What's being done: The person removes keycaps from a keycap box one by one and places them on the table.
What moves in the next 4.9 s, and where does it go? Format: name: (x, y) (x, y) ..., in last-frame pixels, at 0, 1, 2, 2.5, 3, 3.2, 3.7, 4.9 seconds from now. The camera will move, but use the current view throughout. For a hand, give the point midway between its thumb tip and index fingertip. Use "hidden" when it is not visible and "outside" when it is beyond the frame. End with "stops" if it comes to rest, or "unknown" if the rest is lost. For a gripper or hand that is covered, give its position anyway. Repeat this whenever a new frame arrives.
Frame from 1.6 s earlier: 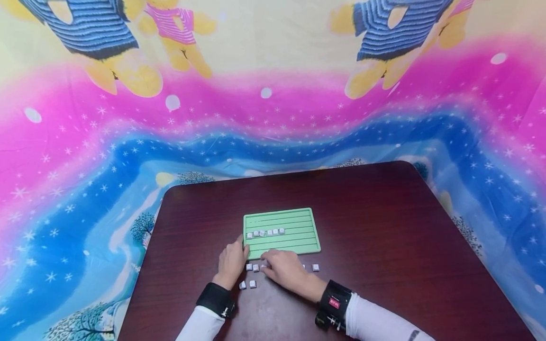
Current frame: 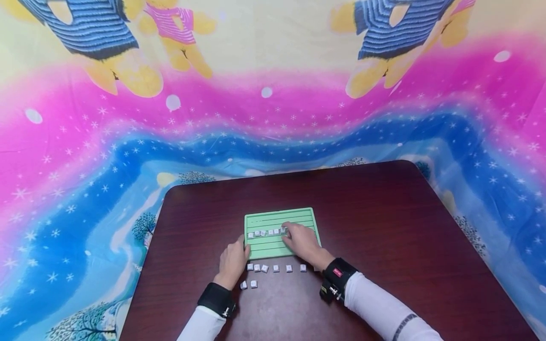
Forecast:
white keycap: (282, 230) (283, 231) (282, 230) (281, 231) (279, 233) (278, 237) (276, 244) (266, 268)
right hand: (284, 233) (284, 231) (284, 232) (283, 232) (280, 235) (279, 239) (276, 246) (267, 271)

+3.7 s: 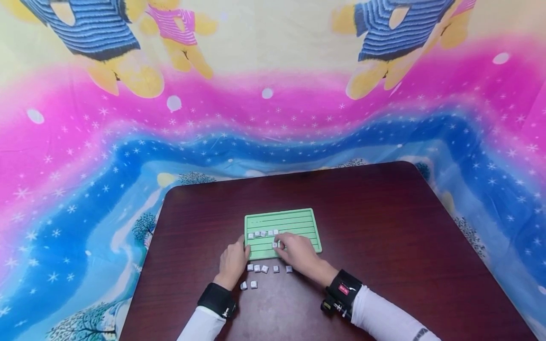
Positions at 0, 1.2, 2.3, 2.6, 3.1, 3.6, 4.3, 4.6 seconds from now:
white keycap: (276, 244) (266, 269) (263, 284) stops
right hand: (276, 247) (267, 272) (265, 287) (265, 288) (265, 288) (267, 279) (274, 260) (274, 253)

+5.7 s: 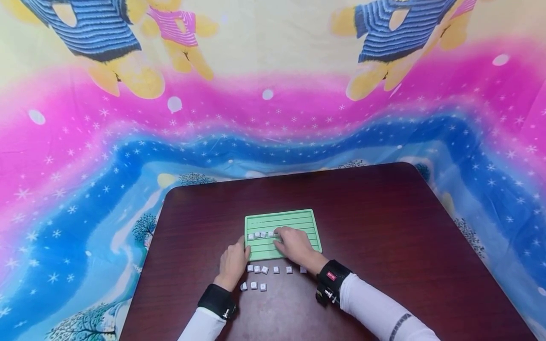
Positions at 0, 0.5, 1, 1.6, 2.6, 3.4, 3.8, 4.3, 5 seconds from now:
white keycap: (276, 232) (276, 232) (275, 233) (276, 232) (273, 239) (275, 254) (272, 268) (273, 278) (274, 284)
right hand: (276, 238) (278, 233) (278, 233) (279, 235) (275, 241) (278, 257) (275, 270) (277, 283) (278, 287)

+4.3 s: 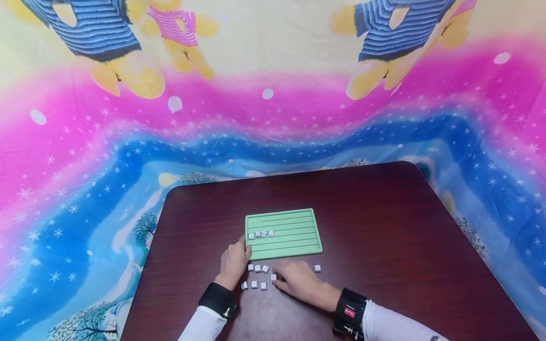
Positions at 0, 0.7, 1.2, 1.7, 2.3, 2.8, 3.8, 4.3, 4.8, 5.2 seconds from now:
right hand: (277, 282) (278, 286) (279, 288) (279, 286) (278, 278) (279, 267) (281, 250) (282, 241) (279, 236) (277, 232)

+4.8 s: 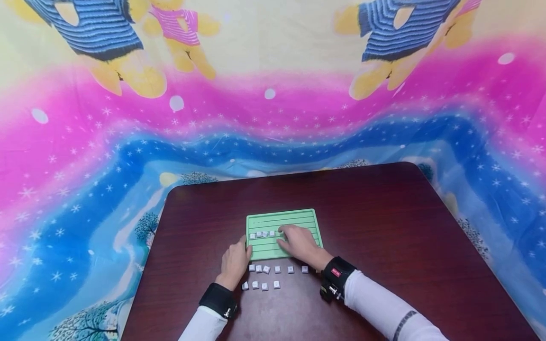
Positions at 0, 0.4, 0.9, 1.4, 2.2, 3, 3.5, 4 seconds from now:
white keycap: (272, 233) (272, 233) (272, 233) (272, 233) (274, 231) (277, 233) (281, 238) (285, 244)
right hand: (280, 236) (279, 233) (274, 232) (274, 233) (275, 233) (280, 237) (283, 241) (288, 247)

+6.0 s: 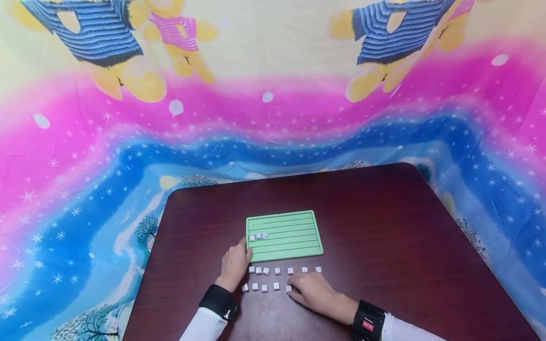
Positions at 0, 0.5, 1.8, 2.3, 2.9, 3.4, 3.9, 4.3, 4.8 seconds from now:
right hand: (292, 292) (292, 293) (288, 281) (284, 265) (278, 249) (275, 241) (270, 236) stops

